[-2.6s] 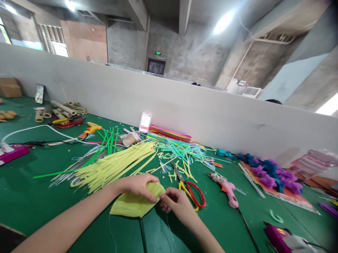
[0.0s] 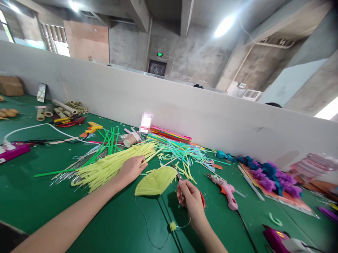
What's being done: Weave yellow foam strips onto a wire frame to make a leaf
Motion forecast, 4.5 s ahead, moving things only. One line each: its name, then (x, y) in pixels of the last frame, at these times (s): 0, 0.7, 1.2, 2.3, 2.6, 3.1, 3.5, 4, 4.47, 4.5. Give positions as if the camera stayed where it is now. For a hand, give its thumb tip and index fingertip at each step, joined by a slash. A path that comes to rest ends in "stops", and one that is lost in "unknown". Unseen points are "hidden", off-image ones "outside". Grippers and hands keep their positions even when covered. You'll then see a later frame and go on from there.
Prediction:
yellow woven leaf on wire frame: (156, 182) (170, 171) (171, 179) (170, 185) (170, 184) (170, 183) (172, 181) (171, 183) stops
left hand: (146, 164)/(144, 165) (157, 173)/(156, 168) (156, 173)/(158, 168) (162, 192)/(167, 179) (161, 192)/(167, 178) (162, 188)/(165, 177) (160, 181)/(162, 173) (159, 180)/(161, 174) (163, 188)/(163, 182) (163, 188)/(163, 182)
right hand: (180, 180)/(180, 189) (193, 179)/(191, 186) (185, 179)/(179, 178) (181, 183)/(176, 181) stops

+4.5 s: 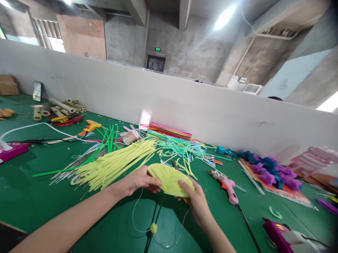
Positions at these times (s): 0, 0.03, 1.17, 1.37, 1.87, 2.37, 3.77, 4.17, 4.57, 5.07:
yellow woven leaf on wire frame: (170, 181) (170, 181) (187, 191) (175, 175) (170, 173) (169, 175) (166, 181) (165, 182) (162, 182) (161, 182)
left hand: (163, 185)/(163, 179) (163, 184)/(163, 179) (167, 178)/(165, 177) (161, 167)/(156, 168) (160, 167)/(161, 166) (163, 179)/(163, 167) (145, 166)/(141, 154) (138, 156)/(138, 155) (141, 155)/(140, 157) (140, 157)/(141, 157)
right hand: (180, 179)/(176, 177) (180, 179)/(176, 177) (192, 182)/(181, 176) (194, 171)/(182, 171) (175, 184)/(173, 179) (178, 179)/(174, 179) (180, 177)/(176, 177) (177, 179)/(176, 174) (174, 182)/(173, 175) (169, 190)/(165, 186)

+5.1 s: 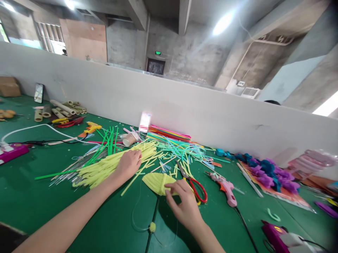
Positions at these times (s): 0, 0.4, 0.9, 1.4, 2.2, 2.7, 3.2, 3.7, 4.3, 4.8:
yellow woven leaf on wire frame: (160, 183) (164, 178) (171, 161) (177, 160) (177, 173) (176, 171) (194, 164) (188, 171) (174, 181) (166, 168)
single yellow fuzzy strip: hidden hidden hidden hidden (156, 164) (155, 164) (167, 177) (168, 179) (149, 194) (157, 181)
left hand: (139, 159)/(140, 159) (139, 163)/(139, 163) (140, 160)/(139, 162) (141, 155)/(141, 157) (147, 159)/(147, 160) (148, 159)/(147, 161) (156, 175)/(156, 179) (159, 178)/(160, 181) (159, 169)/(161, 164) (153, 162)/(151, 156)
right hand: (168, 192)/(165, 187) (161, 198)/(162, 204) (179, 181)/(180, 176) (176, 182)/(175, 178) (177, 177)/(169, 179) (177, 177)/(174, 178) (190, 175)/(185, 174) (179, 181)/(179, 184) (169, 195)/(164, 192) (187, 174)/(173, 180)

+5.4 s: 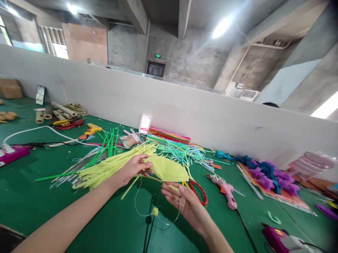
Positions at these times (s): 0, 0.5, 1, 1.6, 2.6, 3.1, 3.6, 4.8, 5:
yellow woven leaf on wire frame: (166, 169) (164, 170) (166, 176) (166, 172) (164, 177) (164, 174) stops
single yellow fuzzy strip: (160, 181) (156, 185) (165, 190) (168, 186) (167, 189) (170, 186) (177, 180) (176, 187) (176, 186)
left hand: (154, 164)/(153, 158) (153, 164)/(152, 158) (153, 196)/(152, 193) (159, 187)/(156, 188) (152, 188)/(153, 189) stops
right hand: (179, 186)/(168, 183) (180, 180)/(174, 182) (180, 180)/(174, 184) (187, 179)/(183, 178) (179, 189)/(177, 188) (180, 185)/(179, 188) (193, 178)/(193, 178) (180, 186)/(181, 189) (173, 189)/(173, 191)

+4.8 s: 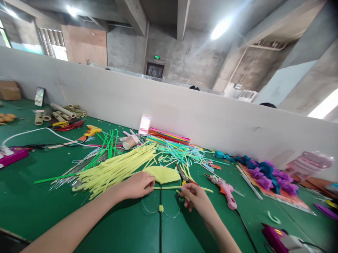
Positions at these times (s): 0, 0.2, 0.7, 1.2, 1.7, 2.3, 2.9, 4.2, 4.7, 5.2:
single yellow fuzzy strip: (176, 188) (176, 187) (180, 194) (185, 191) (180, 196) (167, 194) (169, 204) (162, 192) (167, 202) (165, 201)
left hand: (153, 188)/(152, 189) (154, 189)/(153, 191) (154, 190)/(154, 192) (152, 186)/(151, 188) (156, 187)/(153, 188) (152, 170)/(152, 173) (151, 163)/(150, 165) (151, 157)/(152, 159) (165, 193)/(172, 187) (167, 194)/(173, 192)
right hand: (180, 187)/(181, 190) (173, 190)/(173, 192) (176, 191)/(173, 194) (181, 188)/(178, 189) (175, 192)/(173, 194) (175, 200)/(172, 199) (176, 214)/(170, 203) (177, 189)/(176, 188) (182, 194)/(182, 187) (176, 198)/(171, 194)

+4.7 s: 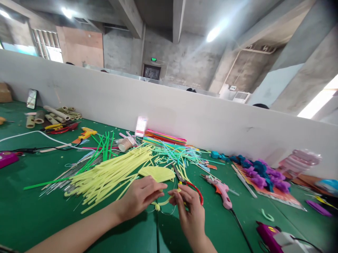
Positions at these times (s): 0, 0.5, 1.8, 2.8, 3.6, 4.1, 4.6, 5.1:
right hand: (177, 195)/(177, 188) (170, 200)/(166, 195) (173, 197)/(171, 189) (171, 198)/(168, 194) (172, 197)/(168, 195) (171, 198)/(168, 194) (171, 198)/(168, 193) (167, 191)/(167, 191)

